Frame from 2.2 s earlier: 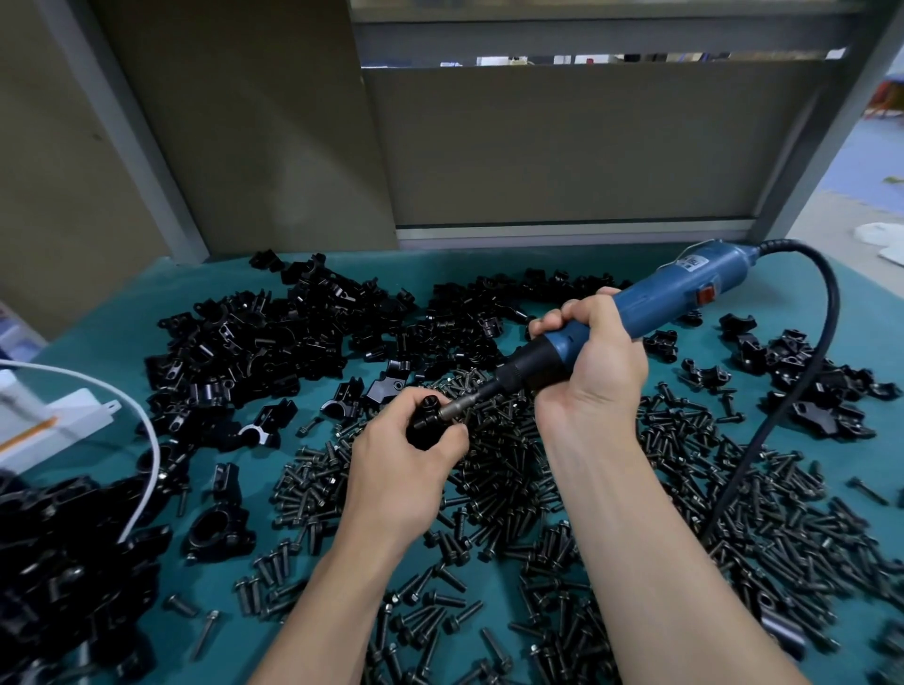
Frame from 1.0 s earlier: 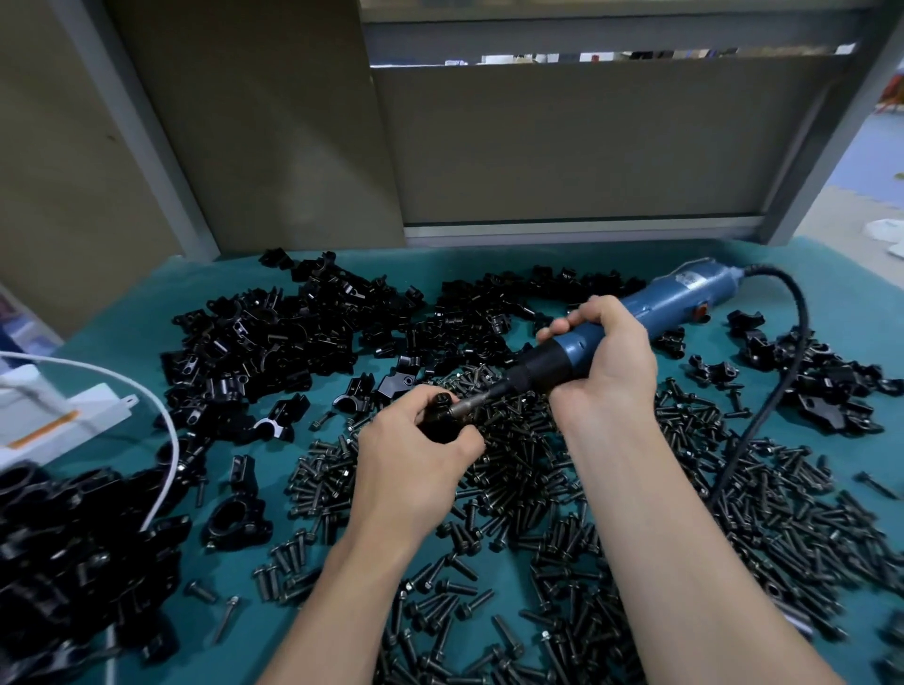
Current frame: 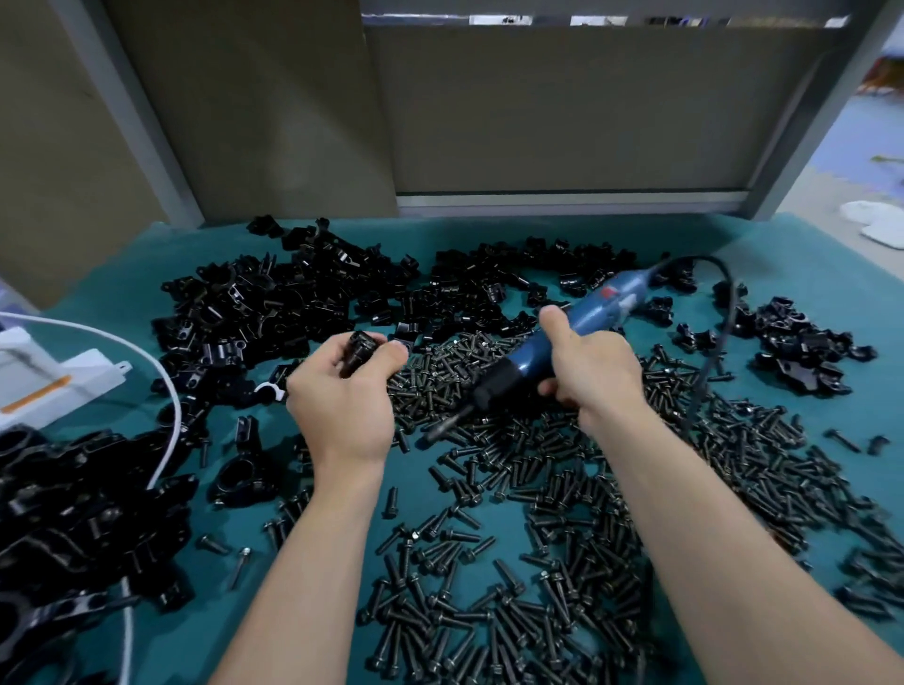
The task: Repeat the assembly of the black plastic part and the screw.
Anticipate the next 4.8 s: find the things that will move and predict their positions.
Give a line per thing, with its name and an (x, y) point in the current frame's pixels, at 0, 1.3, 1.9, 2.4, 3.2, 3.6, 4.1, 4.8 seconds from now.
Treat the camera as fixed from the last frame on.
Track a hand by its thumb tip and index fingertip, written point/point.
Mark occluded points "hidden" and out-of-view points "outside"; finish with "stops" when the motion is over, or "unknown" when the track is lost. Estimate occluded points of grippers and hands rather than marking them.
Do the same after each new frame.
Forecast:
blue electric screwdriver: (554, 343) (568, 316) stops
black plastic clamp assembly: (357, 354) (391, 360) (394, 360) (415, 367) (424, 367) (427, 362) stops
dark metal screw: hidden hidden (528, 416) (476, 366) (449, 351) (455, 358) (456, 369) (456, 367)
left hand: (401, 344)/(397, 340) (432, 359)/(424, 352) (434, 360)/(426, 354) (405, 337)/(423, 370) (419, 337)/(432, 365) (439, 345)/(449, 359) (453, 348)/(461, 357) (451, 349)/(457, 361)
right hand: (549, 306)/(548, 350) (507, 427)/(505, 439) (524, 421)/(509, 400) (486, 359)/(481, 355) (459, 336)/(455, 350) (466, 344)/(460, 360) (452, 329)/(487, 392) (457, 357)/(466, 382)

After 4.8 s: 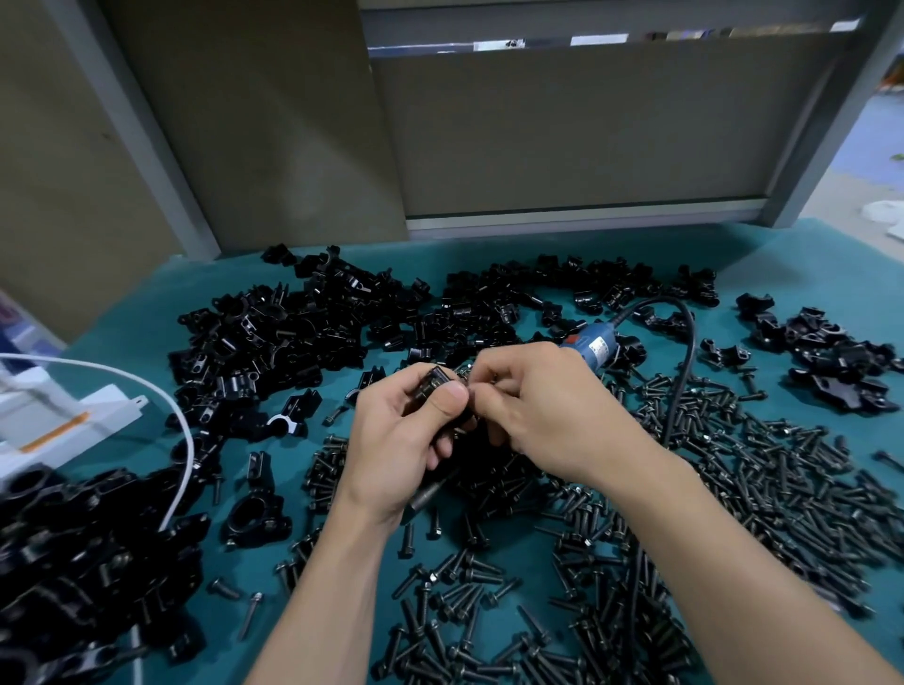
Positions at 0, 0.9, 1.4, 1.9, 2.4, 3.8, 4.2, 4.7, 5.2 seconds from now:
blue electric screwdriver: (583, 352) (583, 352) (583, 352) (544, 394) (645, 350) (664, 270) (663, 278) (660, 274) (653, 269)
black plastic clamp assembly: (441, 390) (439, 390) (384, 383) (441, 416) (455, 421) stops
dark metal screw: (469, 397) (469, 403) hidden hidden hidden (482, 420) stops
left hand: (463, 380)/(470, 391) (466, 382)/(468, 396) (413, 364)/(421, 375) (457, 383)/(468, 402) (449, 390)/(469, 398) (462, 408)/(474, 420) (461, 411)/(478, 413) stops
right hand: (470, 387)/(481, 413) (473, 369)/(498, 414) (545, 388)/(587, 449) (506, 386)/(551, 393) (572, 339)/(577, 302) (567, 275)/(603, 259) (569, 282)/(597, 262) (565, 284)/(594, 258) (558, 285)/(590, 256)

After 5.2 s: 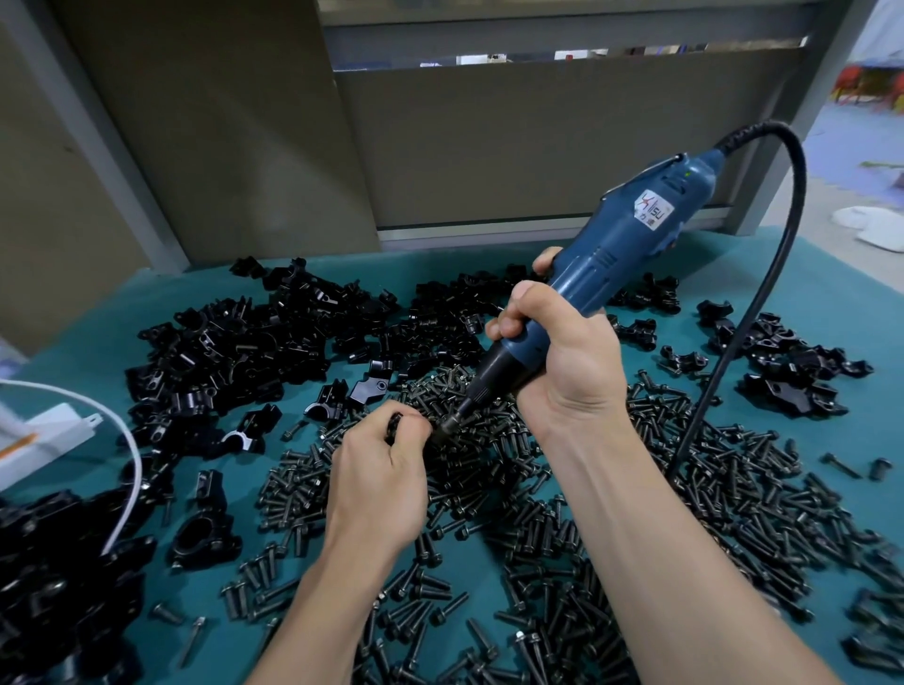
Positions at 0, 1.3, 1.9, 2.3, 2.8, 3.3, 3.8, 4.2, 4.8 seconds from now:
blue electric screwdriver: (582, 282) (601, 327) (548, 382) (542, 396) stops
black plastic clamp assembly: (407, 435) (382, 421) (403, 423) (422, 430) (431, 421) (470, 406) (124, 533) outside hidden
left hand: (413, 420)/(433, 425) (360, 393)/(374, 419) (391, 382)/(419, 406) (418, 393)/(443, 419) (462, 425)/(460, 387) (466, 427)/(475, 381) (156, 517)/(105, 433) outside (318, 477)/(277, 405)
right hand: (503, 298)/(535, 268) (582, 284)/(585, 289) (558, 373)/(570, 380) (448, 419)/(436, 409) (448, 406)/(433, 385) (484, 400)/(462, 401) (95, 495)/(108, 481) outside (369, 457)/(338, 428)

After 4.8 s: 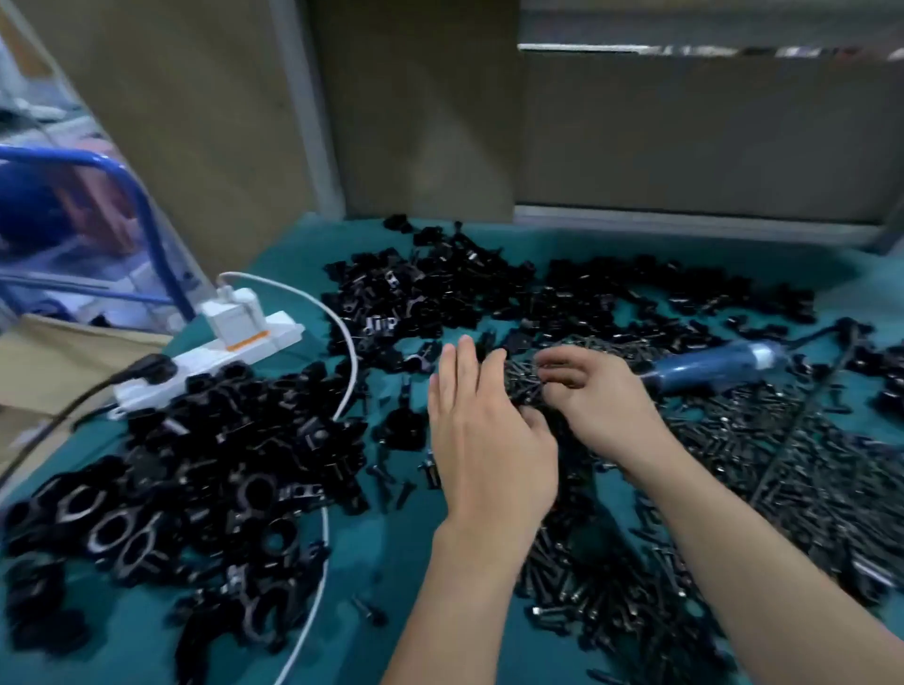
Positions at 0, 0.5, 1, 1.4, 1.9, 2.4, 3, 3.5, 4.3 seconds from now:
black plastic clamp half: hidden hidden hidden hidden (617, 298) (626, 313) (480, 308) (479, 313) (588, 310)
black plastic clamp half with threaded boss: hidden hidden hidden hidden hidden hidden hidden (506, 278) (604, 336)
left hand: (519, 394)/(492, 334) (642, 309)/(618, 271) (611, 350)/(606, 322) (601, 327)/(595, 297) (548, 313)/(566, 284) (637, 331)/(645, 277) (497, 300)/(488, 296) (470, 299)/(485, 299) (600, 347)/(612, 279)
right hand: (545, 391)/(527, 363) (744, 394)/(724, 368) (678, 344)/(680, 320) (625, 337)/(614, 320) (634, 300)/(623, 295) (626, 309)/(622, 330) (538, 305)/(514, 291) (516, 291)/(500, 282) (611, 325)/(607, 334)

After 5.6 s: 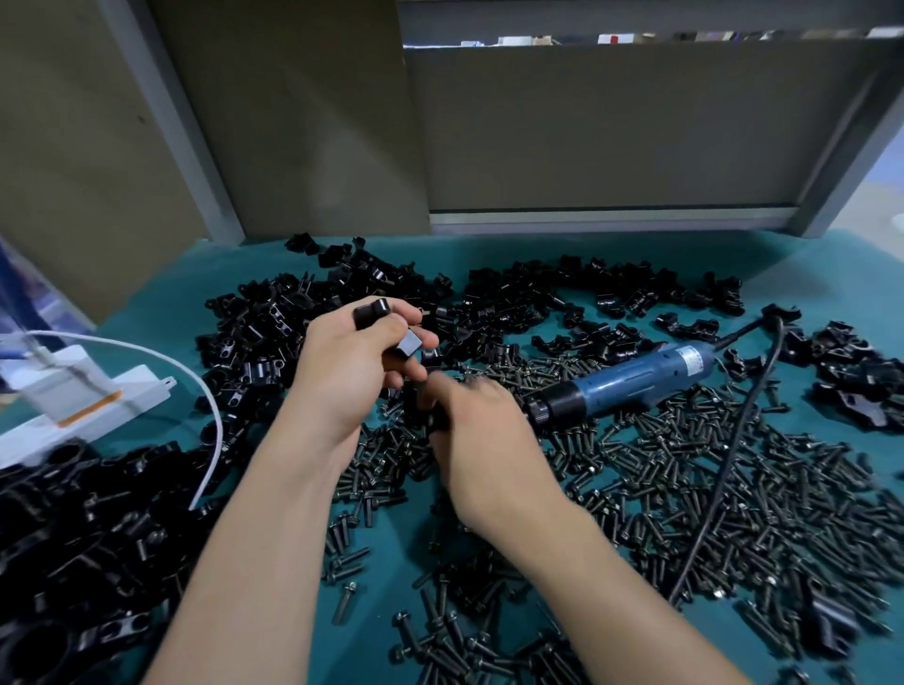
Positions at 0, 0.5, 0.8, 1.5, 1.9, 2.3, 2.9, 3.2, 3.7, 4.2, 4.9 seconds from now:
black plastic clamp half: (390, 329) (471, 422) (477, 407) (475, 374) (484, 379) (495, 372) (477, 372) (475, 391) (469, 456) (489, 449) (477, 442)
black plastic clamp half with threaded boss: (424, 410) (516, 351) (498, 365) (497, 369) (510, 354) (507, 367) (486, 379) (487, 387) (488, 443) (513, 436) (513, 429)
dark metal screw: hidden hidden hidden hidden hidden hidden hidden hidden (525, 458) (541, 432) (535, 442)
left hand: (391, 325)/(416, 322) (522, 370)/(529, 391) (540, 391)/(540, 390) (517, 353)/(509, 361) (500, 337)/(511, 345) (495, 317)/(513, 348) (483, 342)/(488, 365) (482, 351)/(496, 359) (474, 408)/(484, 422) (536, 456)/(528, 421) (532, 457)/(519, 398)
right hand: (453, 434)/(416, 407) (527, 387)/(506, 336) (521, 390)/(491, 351) (494, 405)/(473, 367) (495, 372)/(494, 326) (487, 356)/(488, 322) (528, 355)/(508, 360) (562, 487)/(522, 483) (538, 460)/(536, 474) (553, 411)/(549, 416) (550, 429)/(535, 434)

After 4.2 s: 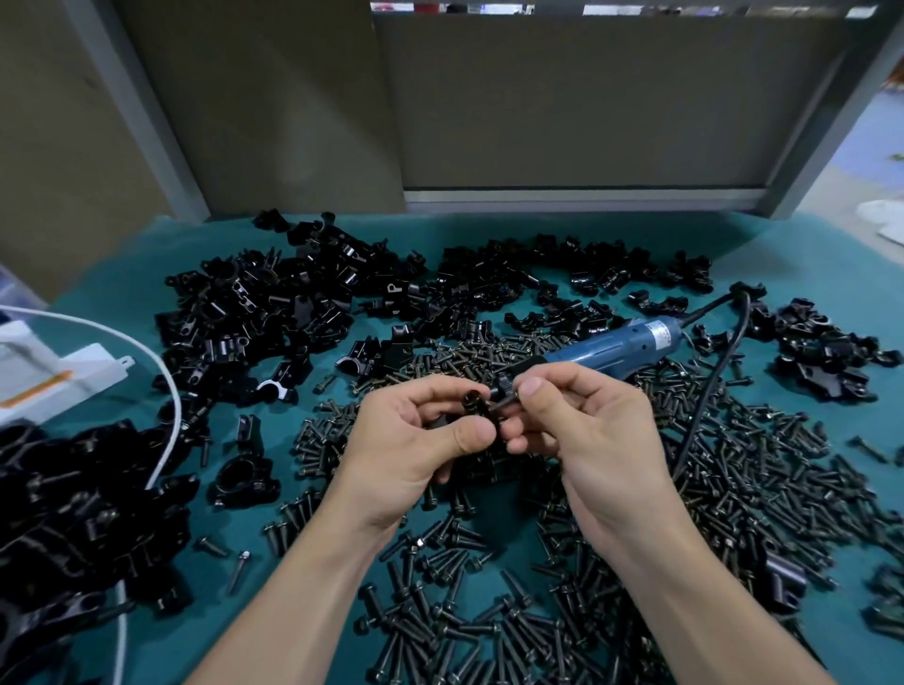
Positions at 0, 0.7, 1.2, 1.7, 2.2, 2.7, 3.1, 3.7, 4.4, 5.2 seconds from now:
black plastic clamp half: (452, 421) (440, 414) (445, 416) (439, 416) (454, 427) (469, 445) (464, 413) (484, 412) (462, 414) (452, 416)
black plastic clamp half with threaded boss: (476, 407) (476, 400) (481, 403) (473, 402) (484, 416) (486, 424) (504, 400) (503, 398) (492, 397) (484, 396)
dark metal screw: (504, 403) (498, 413) (502, 414) (497, 419) (502, 422) (506, 401) (509, 385) (496, 391) (506, 409) (498, 412)
left hand: (498, 426)/(492, 393) (495, 427)/(482, 369) (499, 423)/(484, 374) (488, 417)/(473, 373) (504, 431)/(492, 382) (485, 412)/(485, 388) (482, 423)/(477, 384) (487, 405)/(496, 382) (505, 411)/(513, 371) (489, 411)/(496, 369)
right hand: (517, 382)/(512, 387) (513, 400)/(498, 405) (516, 400)/(501, 403) (501, 420)/(494, 411) (498, 419)/(498, 413) (483, 434)/(468, 386) (520, 397)/(518, 369) (507, 402)/(514, 364) (501, 412)/(502, 393) (504, 402)/(494, 412)

